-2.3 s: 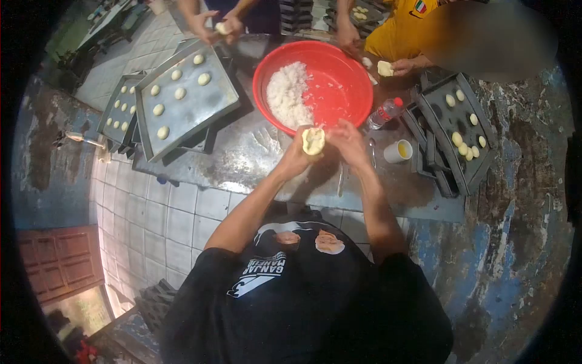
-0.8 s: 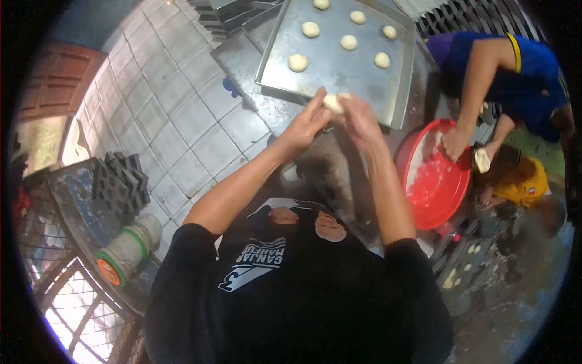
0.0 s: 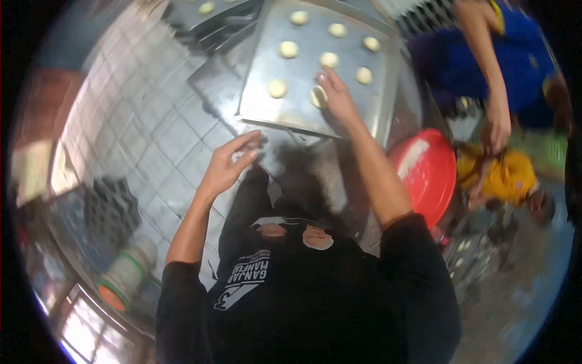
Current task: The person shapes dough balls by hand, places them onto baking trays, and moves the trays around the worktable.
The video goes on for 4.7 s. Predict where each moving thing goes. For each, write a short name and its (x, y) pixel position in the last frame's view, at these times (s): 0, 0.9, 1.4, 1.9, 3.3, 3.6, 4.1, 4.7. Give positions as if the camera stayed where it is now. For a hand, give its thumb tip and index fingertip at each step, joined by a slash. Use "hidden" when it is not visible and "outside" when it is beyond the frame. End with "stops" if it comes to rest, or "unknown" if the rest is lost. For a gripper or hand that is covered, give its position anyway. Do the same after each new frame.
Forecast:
metal baking tray of buns: (318, 67) (318, 67) (318, 67) (318, 67) (326, 63) (311, 61) (226, 3) outside
pale dough ball: (319, 96) (311, 81) (311, 81) (311, 81) (320, 96) (301, 95) (203, 14) outside
left hand: (255, 153)/(257, 135) (235, 265)/(226, 253) (215, 249)/(211, 242) (175, 219)/(178, 219) (251, 78)/(243, 92) (229, 74)/(227, 90) (152, 26)/(154, 38) (166, 5)/(164, 6)
right hand: (317, 80)/(317, 75) (413, 176)/(416, 170) (359, 154)/(367, 134) (300, 73)/(299, 62) (306, 214)/(310, 201) (296, 203)/(301, 189) (234, 105)/(244, 95) (232, 112)/(246, 107)

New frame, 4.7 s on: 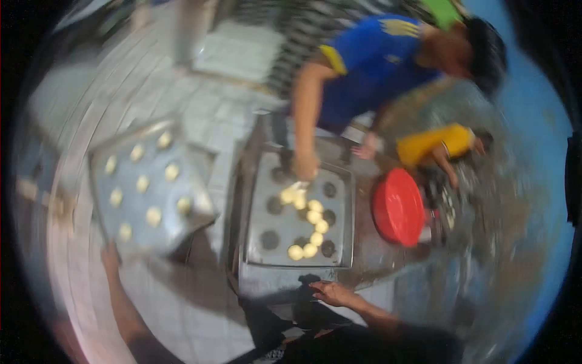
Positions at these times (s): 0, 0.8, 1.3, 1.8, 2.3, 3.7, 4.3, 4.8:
metal baking tray of buns: (148, 187) (159, 192) stops
pale dough ball: (316, 238) (316, 238) (316, 238) (316, 238) (316, 238) (316, 238) (316, 238) (363, 264)
left hand: (116, 241)/(113, 241) (310, 306)/(301, 295) (448, 340)/(452, 325) (475, 354)/(485, 350) (484, 325)/(490, 324) (406, 298)/(400, 298) (378, 294)/(370, 293) (379, 294)/(369, 295)
right hand: (314, 295)/(311, 284) (322, 320)/(320, 313) (341, 362)/(341, 363) (373, 358)/(370, 357) (384, 341)/(382, 340) (430, 265)/(426, 264) (389, 248)/(384, 248) (376, 268)/(371, 262)

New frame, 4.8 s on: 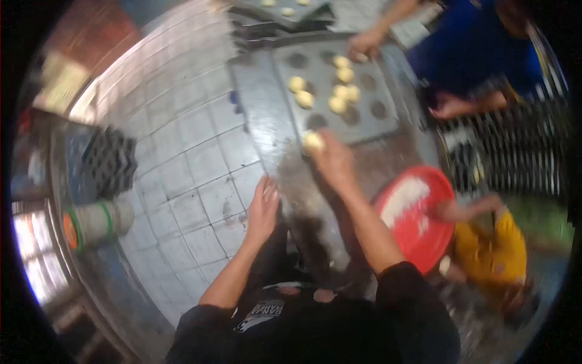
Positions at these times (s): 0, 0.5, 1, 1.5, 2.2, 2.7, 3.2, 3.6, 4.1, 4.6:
pale dough ball: (314, 142) (373, 260) (338, 246) (358, 186) (394, 245) (379, 288) (352, 286) (326, 220) (279, 64) hidden
left hand: (273, 191)/(269, 179) (383, 252)/(377, 261) (345, 260)/(351, 243) (366, 202)/(372, 185) (392, 256)/(396, 240) (371, 295)/(380, 281) (363, 300)/(368, 285) (332, 200)/(344, 203) (248, 68)/(256, 70) (190, 107)/(193, 105)
right hand: (314, 148)/(320, 135) (374, 275)/(376, 266) (396, 241)/(396, 235) (406, 222)/(406, 219) (399, 259)/(409, 246) (368, 312)/(383, 305) (357, 294)/(364, 281) (318, 228)/(338, 219) (279, 55)/(280, 62) (290, 55)/(300, 48)

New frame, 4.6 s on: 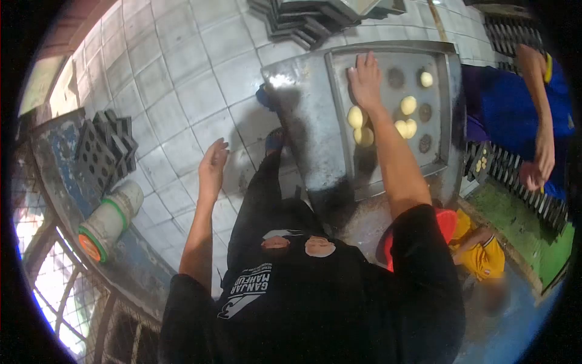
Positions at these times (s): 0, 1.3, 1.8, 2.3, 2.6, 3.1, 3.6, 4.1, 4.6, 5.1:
pale dough ball: (356, 116) (371, 277) (403, 244) (415, 243) (405, 262) (376, 286) (365, 294) (361, 298) (366, 276) (369, 159)
left hand: (224, 151)/(222, 139) (356, 271)/(363, 260) (406, 269)/(416, 250) (418, 262)/(429, 251) (405, 273)/(412, 266) (367, 295)/(380, 289) (370, 314)/(383, 301) (367, 316)/(379, 304) (382, 288)/(385, 278) (340, 170)/(345, 151)
right hand: (353, 69)/(365, 58) (373, 293)/(375, 286) (423, 230)/(423, 227) (430, 254)/(429, 248) (408, 281)/(416, 274) (368, 310)/(375, 308) (368, 304)/(373, 300) (375, 312)/(387, 302) (365, 293)/(379, 286) (370, 163)/(383, 158)

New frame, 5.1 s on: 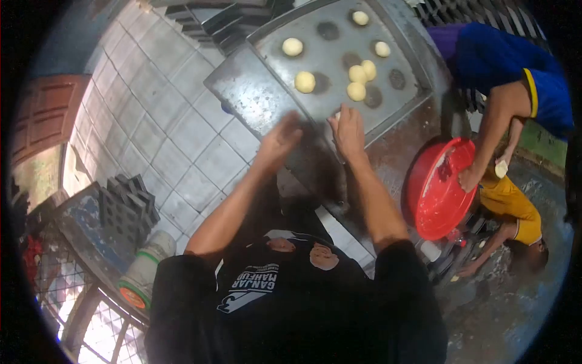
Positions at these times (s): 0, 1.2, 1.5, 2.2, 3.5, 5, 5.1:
pale dough ball: (305, 82) (378, 224) (395, 260) (422, 195) (405, 258) (318, 80) (318, 80)
left hand: (295, 133)/(294, 113) (389, 226)/(385, 229) (416, 268)/(409, 265) (430, 214)/(433, 194) (408, 277)/(411, 265) (250, 137)/(254, 132) (231, 139)/(235, 134)
right hand: (335, 118)/(346, 107) (383, 250)/(394, 240) (401, 277)/(407, 265) (448, 168)/(451, 162) (413, 283)/(426, 276) (310, 82)/(323, 68) (305, 80)/(315, 64)

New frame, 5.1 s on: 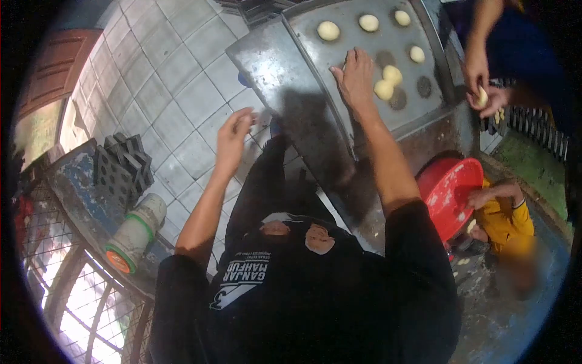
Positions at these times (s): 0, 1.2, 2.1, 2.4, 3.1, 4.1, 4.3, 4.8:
pale dough ball: (384, 89) (373, 222) (400, 206) (418, 198) (418, 208) (398, 245) (388, 247) (385, 213)
left hand: (250, 118)/(255, 112) (396, 250)/(391, 248) (414, 240)/(429, 219) (434, 226)/(445, 212) (431, 235)/(440, 221) (409, 290)/(412, 281) (396, 295)/(413, 280) (405, 257)/(408, 244)
right hand: (337, 68)/(351, 54) (385, 258)/(390, 251) (433, 204)/(437, 200) (439, 210)/(438, 207) (442, 231)/(441, 226) (397, 283)/(409, 281) (393, 282)/(398, 271) (389, 249)/(392, 239)

